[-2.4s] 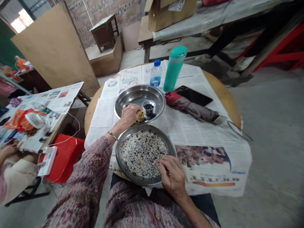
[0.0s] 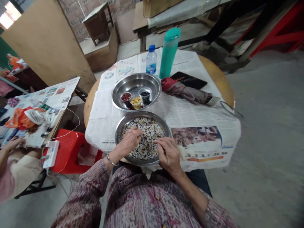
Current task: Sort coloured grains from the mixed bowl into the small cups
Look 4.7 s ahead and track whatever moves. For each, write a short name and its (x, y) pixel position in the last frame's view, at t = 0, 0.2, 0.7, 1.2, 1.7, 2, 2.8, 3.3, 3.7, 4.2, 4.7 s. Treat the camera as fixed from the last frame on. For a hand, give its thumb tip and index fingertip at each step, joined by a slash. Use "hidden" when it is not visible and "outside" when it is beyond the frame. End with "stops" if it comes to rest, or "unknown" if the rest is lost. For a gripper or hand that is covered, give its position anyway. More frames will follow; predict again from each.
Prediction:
left hand: (138, 136)/(142, 136) (129, 139)/(132, 139) (145, 143)/(148, 135) (138, 136)/(144, 136) (142, 145)/(148, 142) (142, 138)/(138, 126) (152, 131)/(154, 129) (129, 139)/(132, 140) (120, 136)/(123, 134) stops
right hand: (158, 145)/(153, 143) (158, 145)/(153, 143) (158, 145)/(153, 144) (158, 145)/(153, 145) (158, 145)/(153, 146) (158, 144)/(153, 145) (161, 143)/(158, 137) (158, 145)/(155, 142) (152, 150)/(148, 144) (129, 138)/(129, 133) (142, 129)/(140, 129)

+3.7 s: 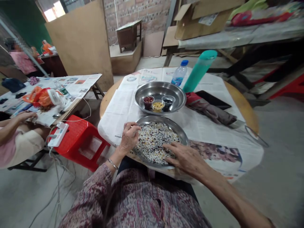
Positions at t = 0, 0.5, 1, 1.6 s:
right hand: (166, 154)/(162, 147) (143, 136)/(144, 132) (159, 132)/(156, 131) (155, 155)/(150, 155)

